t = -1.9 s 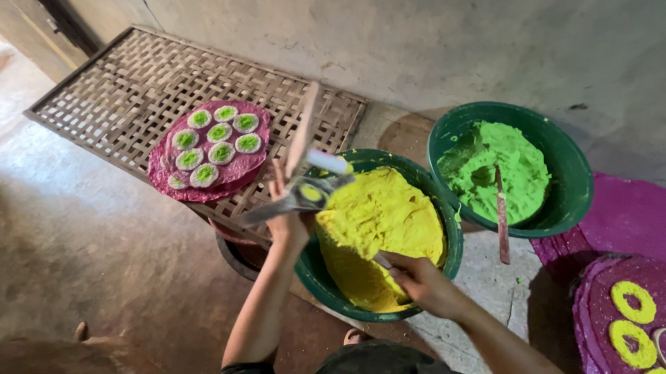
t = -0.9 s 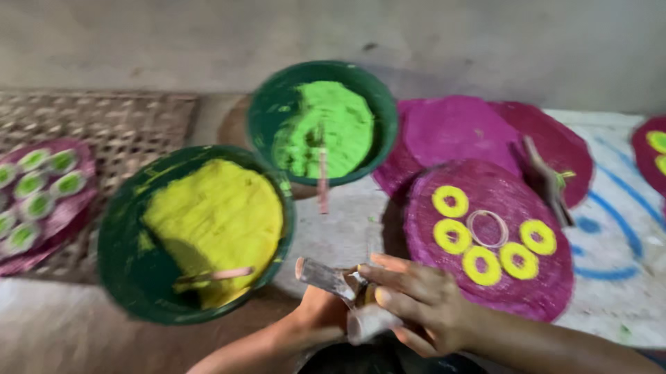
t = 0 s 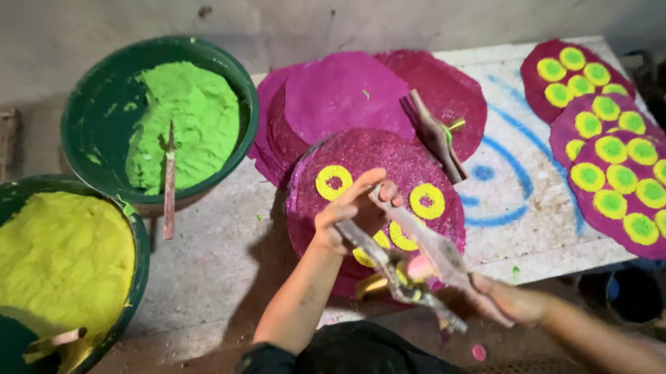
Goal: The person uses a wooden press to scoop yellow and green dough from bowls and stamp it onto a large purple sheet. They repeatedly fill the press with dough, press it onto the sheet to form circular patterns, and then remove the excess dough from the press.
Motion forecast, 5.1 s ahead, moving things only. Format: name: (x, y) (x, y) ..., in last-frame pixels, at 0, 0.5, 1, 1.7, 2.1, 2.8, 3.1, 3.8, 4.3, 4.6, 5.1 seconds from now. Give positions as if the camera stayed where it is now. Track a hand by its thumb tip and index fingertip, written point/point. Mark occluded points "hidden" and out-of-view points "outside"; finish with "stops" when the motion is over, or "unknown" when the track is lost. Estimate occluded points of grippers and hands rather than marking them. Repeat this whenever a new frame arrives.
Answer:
wooden press with brass nozzle for yellow dough: (421, 268) (409, 196) (395, 195) (392, 192) (452, 175) (500, 214) (503, 219) (501, 224) (501, 230) (515, 238) (480, 213)
thin white plastic ring mold: (373, 202) (373, 202) (373, 202) (373, 202) (373, 202) (381, 198) (379, 200) (378, 199) (389, 175) (391, 152) (391, 152)
left hand: (345, 210)/(379, 179) (327, 138)/(346, 138) (320, 143)/(336, 147) (317, 135)/(336, 136) (383, 132)/(397, 133) (387, 219)/(376, 176) (388, 222)/(377, 177) (390, 216)/(389, 187) (400, 200)/(384, 148) (331, 136)/(333, 124) (317, 257)/(286, 235)
right hand: (473, 281)/(455, 297) (462, 200)/(450, 211) (429, 201)/(427, 225) (424, 201)/(422, 233) (493, 191)/(485, 220) (534, 258)/(487, 226) (537, 265)/(481, 240) (531, 268)/(483, 240) (530, 277)/(478, 257) (541, 287)/(487, 261) (509, 255)/(473, 225)

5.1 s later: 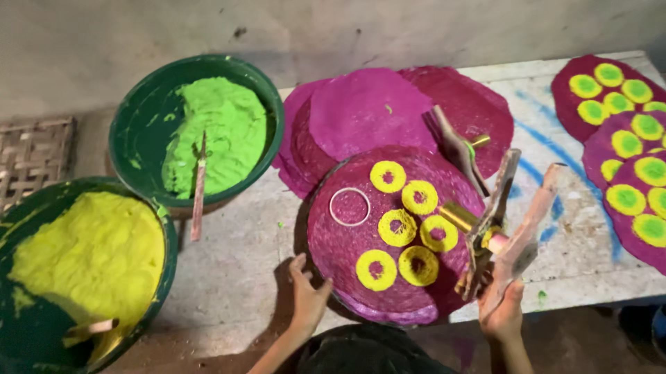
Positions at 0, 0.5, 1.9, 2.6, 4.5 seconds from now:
wooden press with brass nozzle for yellow dough: (497, 241) (470, 235) (368, 181) (409, 188) (108, 367)
left hand: (331, 274)/(303, 249) (357, 234)/(332, 188) (303, 146)/(316, 150) (337, 174)/(343, 166) (110, 331)/(133, 328)
right hand: (525, 288)/(491, 252) (500, 277)/(456, 255) (394, 186)/(407, 203) (445, 195)/(455, 222) (197, 365)/(205, 335)

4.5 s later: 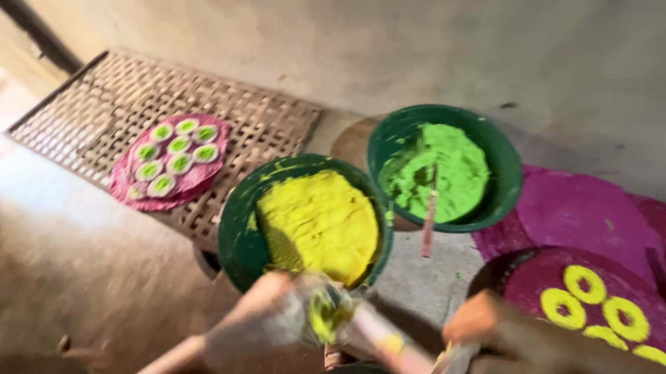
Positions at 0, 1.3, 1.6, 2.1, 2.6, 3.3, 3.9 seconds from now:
wooden press with brass nozzle for yellow dough: (333, 317) (248, 215) (257, 209) (298, 228) (297, 226) (258, 191) (264, 191)
wooden-handled spatula for yellow dough: hidden (320, 257) (354, 250) (320, 233) (316, 233) (317, 212) (314, 216)
left hand: (315, 282)/(327, 290) (264, 213)/(245, 196) (266, 210)/(249, 195) (318, 248)/(305, 211) (309, 243)/(302, 210) (275, 204)/(257, 181) (272, 201)/(266, 178)
right hand: outside/(468, 352) (334, 262)/(330, 259) (371, 252)/(365, 252) (338, 234)/(336, 228) (333, 237)/(331, 233) (330, 224)/(319, 206) (322, 227)/(316, 209)

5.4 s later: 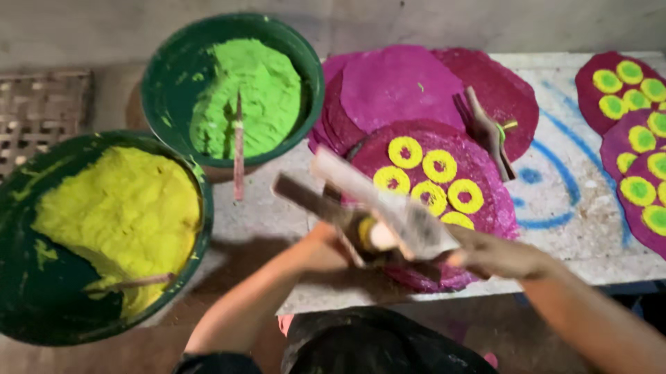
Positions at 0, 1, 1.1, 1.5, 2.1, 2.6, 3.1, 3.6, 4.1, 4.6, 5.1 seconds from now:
wooden press with brass nozzle for yellow dough: (383, 226) (401, 203) (399, 206) (408, 197) (413, 212) (505, 206) (451, 118) (409, 100) (417, 78) stops
wooden press with brass nozzle for green dough: (487, 131) (487, 131) (487, 131) (487, 131) (487, 131) (487, 131) (487, 131) (487, 131) (499, 133) (336, 334) outside
thin white plastic ring mold: (377, 215) (377, 215) (377, 215) (377, 215) (377, 215) (381, 220) (314, 217) (285, 260) (297, 235) stops
left hand: (377, 271)/(387, 228) (313, 168)/(332, 161) (312, 170)/(328, 165) (328, 160)/(342, 160) (341, 174)/(361, 169) (390, 244)/(367, 197) (326, 238)/(287, 196) (300, 272)/(262, 231) (350, 239)/(337, 200) (344, 277)/(359, 242) (204, 345)/(220, 331)
right hand: (436, 256)/(415, 228) (448, 207)/(441, 217) (443, 209)/(437, 232) (443, 209)/(455, 236) (459, 224)/(474, 251) (550, 243)/(490, 237) (454, 151)/(461, 142) (442, 116)/(456, 91) (496, 158)/(508, 157) (408, 332)/(414, 287) outside/(246, 355)

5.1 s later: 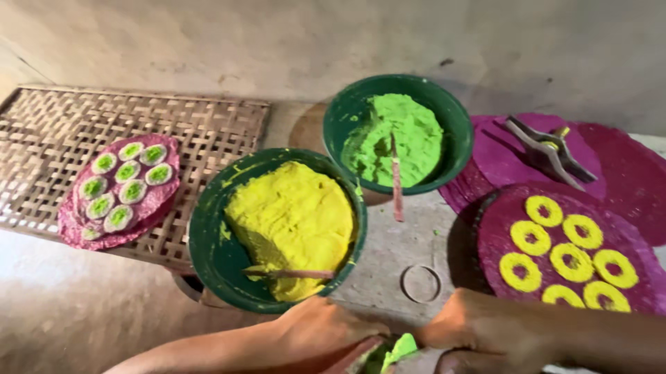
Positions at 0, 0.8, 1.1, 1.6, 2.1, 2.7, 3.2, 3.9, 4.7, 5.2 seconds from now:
wooden press with brass nozzle for green dough: (395, 356) (333, 168) (312, 153) (318, 144) (321, 119) (275, 130) (266, 133) (338, 138) (349, 131) (335, 116)
wooden-handled spatula for green dough: (395, 179) (413, 177) (436, 129) (407, 113) (392, 142) (412, 138) (407, 184) (427, 153) (413, 141) (370, 162)
left hand: (372, 344)/(383, 335) (336, 200)/(338, 199) (314, 182)/(315, 182) (314, 171)/(317, 173) (332, 144)/(333, 148) (291, 157)/(290, 156) (282, 158)/(283, 155) (351, 157)/(352, 136) (359, 151)/(358, 130) (350, 133)/(337, 101)
right hand: (447, 369)/(433, 356) (412, 172)/(423, 168) (453, 150)/(452, 150) (432, 130)/(412, 111) (404, 151)/(393, 137) (414, 146)/(398, 144) (417, 186)/(408, 182) (441, 153)/(430, 151) (392, 149)/(388, 140) (382, 163)/(376, 148)

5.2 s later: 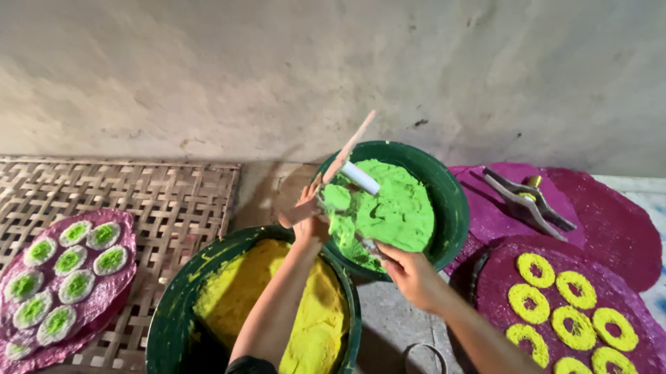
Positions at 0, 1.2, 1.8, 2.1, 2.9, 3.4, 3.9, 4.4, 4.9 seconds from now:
wooden press with brass nozzle for green dough: (325, 195) (377, 213) outside (470, 368) (571, 338) (573, 335) (574, 305) (610, 318) (622, 322)
wooden-handled spatula for green dough: (373, 248) (420, 244) stops
left hand: (339, 204)/(321, 172) (380, 251)/(386, 235) outside outside/(488, 359) (492, 268)/(511, 278) (510, 261)/(528, 270) (505, 237)/(522, 243) (543, 247)/(560, 255) (549, 255)/(565, 264)
right hand: (385, 248)/(375, 230) (423, 214)/(413, 185) outside outside/(510, 360) (616, 370)/outside (609, 361)/outside (613, 327)/(602, 353) (649, 341)/(619, 358) (665, 350)/outside

